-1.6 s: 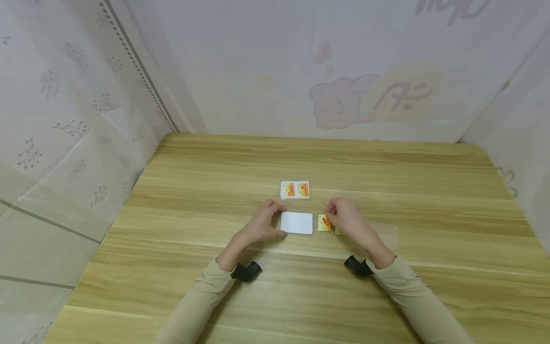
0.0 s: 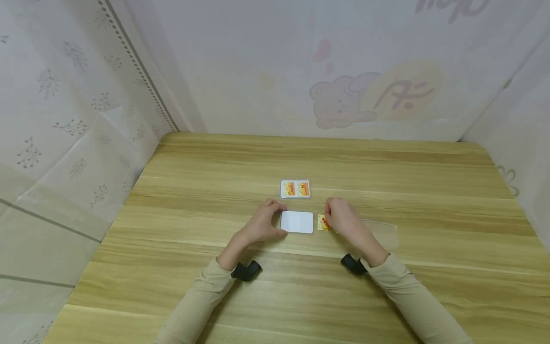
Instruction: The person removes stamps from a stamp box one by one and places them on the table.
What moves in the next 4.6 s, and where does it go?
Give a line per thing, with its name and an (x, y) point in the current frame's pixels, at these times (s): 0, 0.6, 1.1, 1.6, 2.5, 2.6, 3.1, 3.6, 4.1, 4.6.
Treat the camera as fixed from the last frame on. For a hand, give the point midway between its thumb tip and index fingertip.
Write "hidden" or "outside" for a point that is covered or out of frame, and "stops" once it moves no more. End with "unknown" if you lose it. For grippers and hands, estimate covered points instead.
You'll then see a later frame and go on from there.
right hand: (323, 215) (324, 211) (334, 211) (351, 213) (379, 222) (381, 225) (385, 231) (383, 233) stops

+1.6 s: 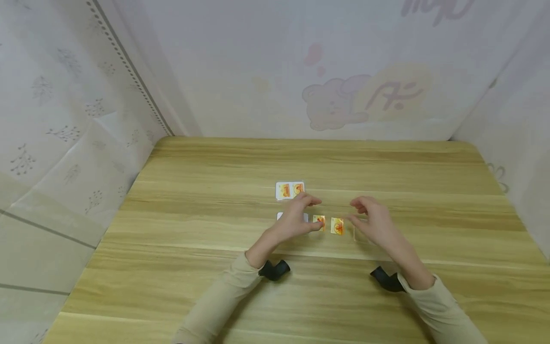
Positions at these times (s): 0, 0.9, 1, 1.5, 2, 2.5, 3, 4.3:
clear plastic box lid: (363, 234) (363, 234) (363, 234) (363, 234) (375, 232) (376, 231) (376, 231) (362, 222)
left hand: (316, 215) (351, 221) (354, 222) (361, 228) (362, 229) (360, 229) (360, 230) (347, 220)
right hand: (345, 212) (372, 221) (375, 223) (379, 229) (377, 232) (378, 234) (378, 235) (367, 224)

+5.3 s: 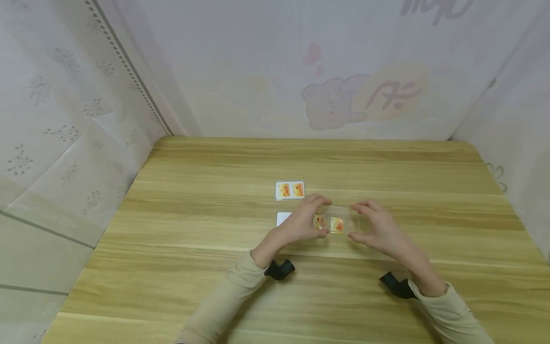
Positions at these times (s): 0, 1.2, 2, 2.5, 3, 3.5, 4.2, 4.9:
clear plastic box lid: (339, 221) (311, 218) (296, 218) (292, 222) stops
left hand: (324, 218) (297, 218) (283, 219) (276, 223) stops
right hand: (344, 222) (317, 220) (302, 221) (295, 225) stops

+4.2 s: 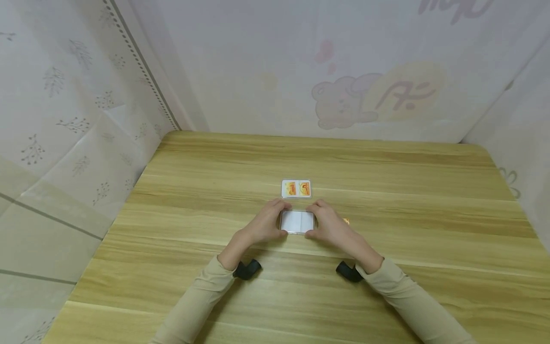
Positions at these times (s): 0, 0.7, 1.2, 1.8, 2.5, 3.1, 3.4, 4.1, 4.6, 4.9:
left hand: (282, 222) (283, 222) (278, 205) (275, 191) stops
right hand: (299, 225) (300, 224) (304, 206) (304, 194) (299, 188) stops

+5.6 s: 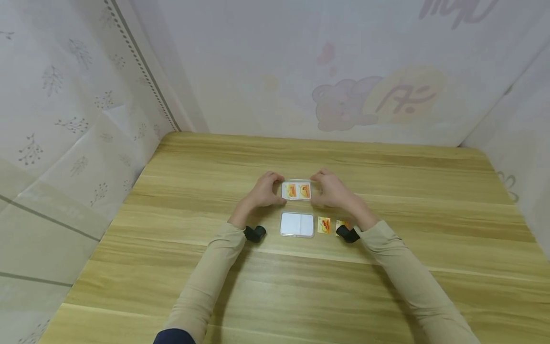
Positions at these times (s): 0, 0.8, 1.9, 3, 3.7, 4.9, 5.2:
clear plastic box lid: (301, 189) (317, 190) (345, 192) (375, 193) (378, 199) stops
right hand: (306, 190) (322, 191) (350, 193) (379, 196) (381, 201) (360, 190) (350, 188)

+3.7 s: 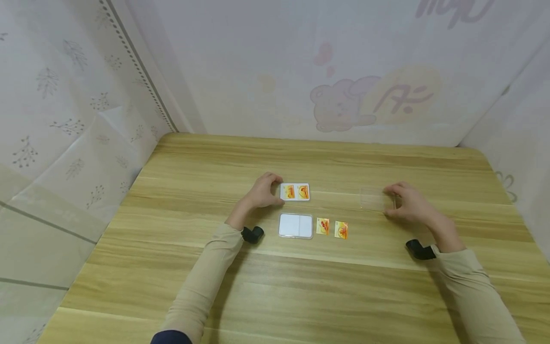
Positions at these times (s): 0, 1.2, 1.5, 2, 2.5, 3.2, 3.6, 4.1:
right hand: (380, 202) (359, 190) (349, 188) (330, 185) (316, 185) (300, 186) (297, 187) (297, 189)

